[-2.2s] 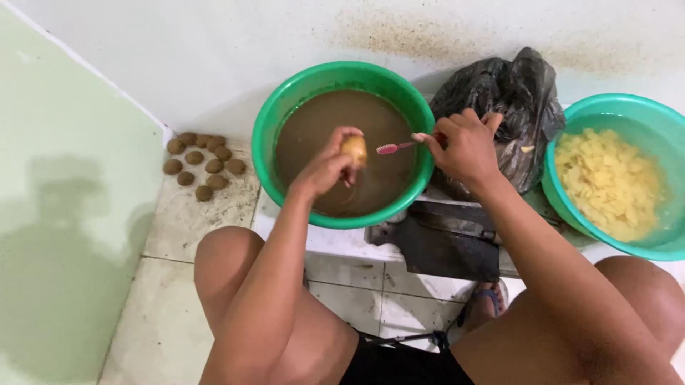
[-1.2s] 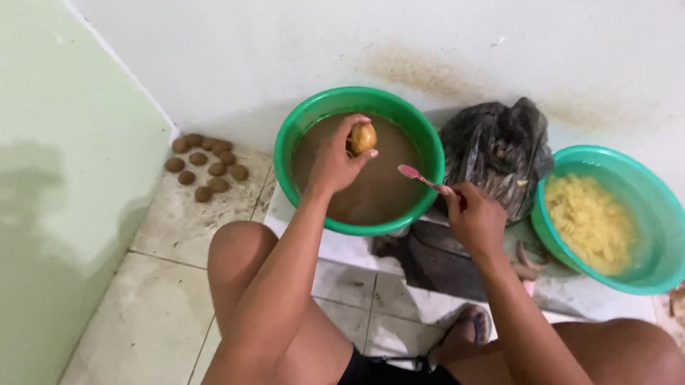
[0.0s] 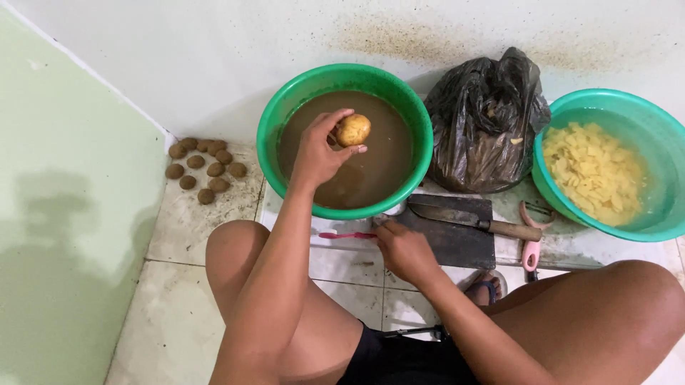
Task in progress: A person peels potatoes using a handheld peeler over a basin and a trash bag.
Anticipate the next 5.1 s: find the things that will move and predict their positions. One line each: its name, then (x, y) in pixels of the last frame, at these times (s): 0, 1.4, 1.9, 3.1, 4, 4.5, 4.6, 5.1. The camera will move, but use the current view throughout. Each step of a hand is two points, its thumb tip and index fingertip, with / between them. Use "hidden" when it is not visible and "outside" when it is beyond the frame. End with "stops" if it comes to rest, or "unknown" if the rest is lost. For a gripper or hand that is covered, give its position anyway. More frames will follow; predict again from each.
potato: (353, 129) (343, 136) (368, 157) (443, 202) (414, 216) (418, 207) (418, 205) (426, 198)
black plastic bag of peels: (485, 123) (480, 125) (484, 130) (484, 145) (468, 146) stops
pink peeler: (533, 235) (533, 235) (533, 235) (533, 235) (532, 226) (552, 237) (556, 241) (601, 255)
left hand: (364, 148)/(353, 110) (342, 138)/(346, 115) (381, 165)/(384, 150) (449, 216)/(445, 178) (416, 196)/(423, 193) (403, 208)/(428, 183) (405, 205)/(428, 180) (420, 191)/(431, 174)
right hand: (377, 239)/(376, 237) (502, 82)/(539, 53) (556, 137)/(556, 131) (506, 224)/(512, 221) (517, 245)/(533, 233) (532, 250)/(560, 238) (537, 252)/(567, 241) (615, 280)/(593, 250)

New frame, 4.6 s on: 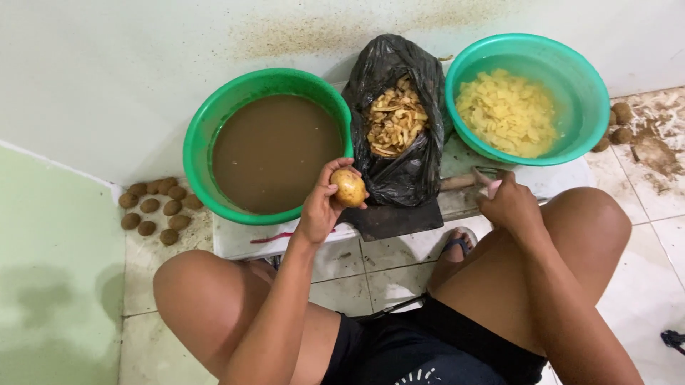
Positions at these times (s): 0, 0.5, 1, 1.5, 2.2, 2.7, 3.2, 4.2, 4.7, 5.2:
potato: (347, 187) (351, 179) (383, 134) (376, 160) (391, 118) (387, 105) (392, 109) (389, 111) (389, 107) (388, 104)
pink peeler: (491, 185) (518, 188) (451, 97) (460, 94) (441, 80) (420, 87) (412, 94) (408, 97) stops
left hand: (333, 191)/(350, 162) (340, 174)/(351, 155) (375, 126)/(381, 104) (366, 153)/(372, 137) (382, 109)/(395, 93) (380, 96)/(396, 80) (379, 100)/(394, 85) (373, 87)/(394, 91) stops
right hand: (476, 200)/(501, 183) (531, 205)/(510, 185) (460, 112)/(452, 95) (457, 106)/(451, 90) (434, 95)/(427, 78) (414, 103)/(410, 83) (414, 115)/(408, 95) (410, 118)/(402, 99) (413, 121)/(405, 99) (411, 125)/(404, 102)

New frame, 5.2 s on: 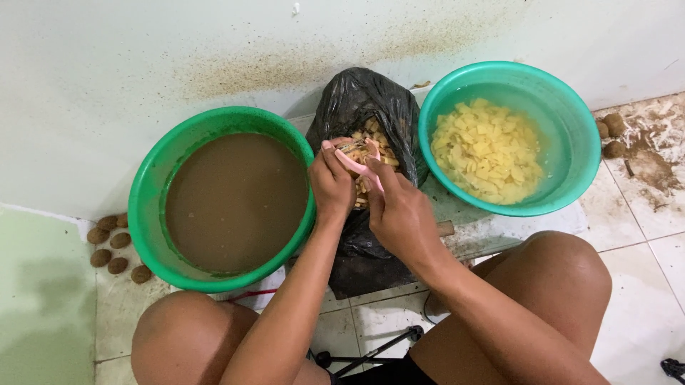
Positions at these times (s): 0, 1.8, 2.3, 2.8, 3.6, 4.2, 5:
potato: (349, 160) (345, 153) (346, 152) (358, 159) (357, 161) (352, 157) (336, 146)
pink peeler: (365, 170) (368, 165) (370, 162) (374, 160) (372, 165) (368, 166) (386, 179)
left hand: (324, 145)/(352, 142) (355, 151)/(354, 142) (350, 149)/(353, 145) (368, 147)/(363, 138) (333, 145)/(359, 140) (329, 142)/(356, 137) (359, 150)/(334, 130)

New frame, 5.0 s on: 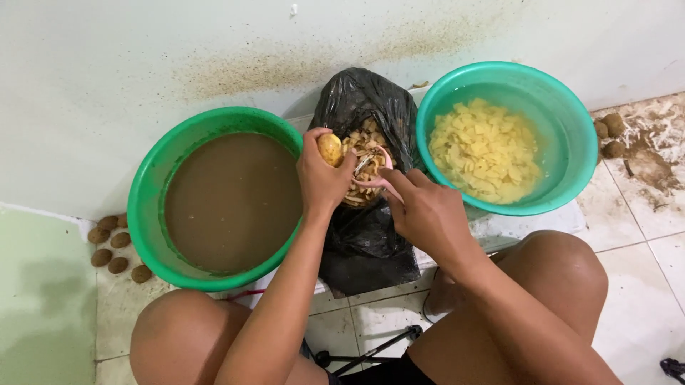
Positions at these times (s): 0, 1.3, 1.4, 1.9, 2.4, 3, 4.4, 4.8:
potato: (330, 149) (353, 154) (353, 154) (351, 161) (347, 157) (326, 145) (334, 157) (340, 163)
pink peeler: (380, 182) (368, 174) (368, 172) (366, 171) (362, 173) (358, 185) (370, 172) (365, 172)
left hand: (353, 153)/(328, 133) (330, 142)/(352, 130) (333, 142)/(355, 132) (329, 142)/(362, 143) (326, 144)/(356, 143) (300, 136)/(336, 133) (320, 136)/(347, 137) (327, 138)/(356, 144)
right hand: (388, 194)/(379, 177) (375, 187)/(364, 164) (374, 188)/(363, 163) (375, 186)/(361, 162) (369, 187)/(359, 166) (365, 198)/(350, 177) (385, 186)/(368, 165) (372, 185)/(359, 164)

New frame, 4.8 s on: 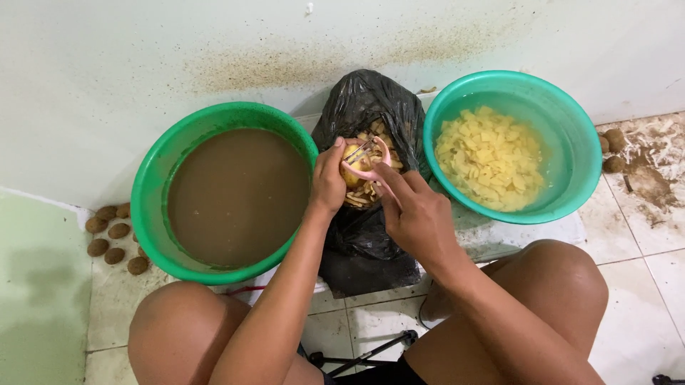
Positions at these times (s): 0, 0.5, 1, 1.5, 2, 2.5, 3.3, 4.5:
potato: (352, 165) (351, 165) (352, 162) (352, 161) (349, 157) (347, 153) (288, 136) (354, 162)
left hand: (340, 139)/(369, 147) (339, 141)/(364, 148) (339, 140)/(366, 146) (336, 139)/(364, 145) (334, 137)/(362, 144) (330, 138)/(359, 142) (262, 113)/(296, 118) (338, 144)/(362, 143)
right hand: (383, 189)/(371, 167) (381, 191)/(371, 169) (381, 192)/(371, 168) (381, 194)/(371, 170) (381, 194)/(372, 168) (379, 195)/(374, 167) (384, 206)/(378, 186) (384, 190)/(376, 163)

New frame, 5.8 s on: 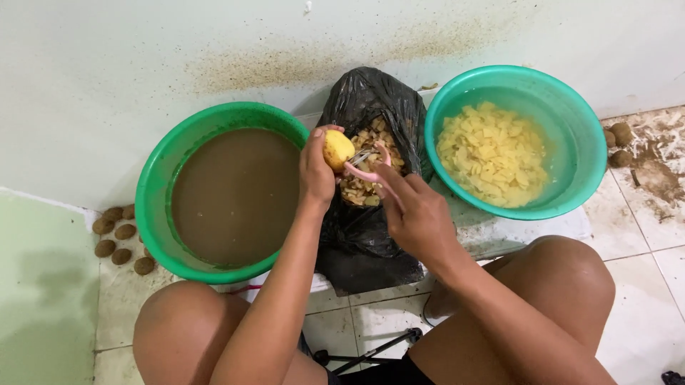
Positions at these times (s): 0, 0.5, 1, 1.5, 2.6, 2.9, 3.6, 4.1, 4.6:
potato: (338, 150) (335, 146) (338, 145) (349, 151) (361, 167) (361, 167) (359, 162) (356, 168) (355, 167)
pink peeler: (378, 178) (368, 182) (394, 172) (398, 171) (384, 169) (382, 170) stops
left hand: (321, 133)/(342, 130) (311, 133)/(337, 128) (373, 147)/(343, 131) (349, 136)/(354, 129) (348, 143)/(370, 148) (343, 141)/(366, 146) (339, 138)/(364, 143) (347, 140)/(370, 152) (335, 142)/(362, 150)
right hand: (385, 189)/(373, 168) (378, 195)/(366, 168) (397, 187)/(388, 166) (406, 184)/(394, 161) (392, 180)/(382, 157) (389, 182)/(381, 157) (386, 185)/(378, 156) stops

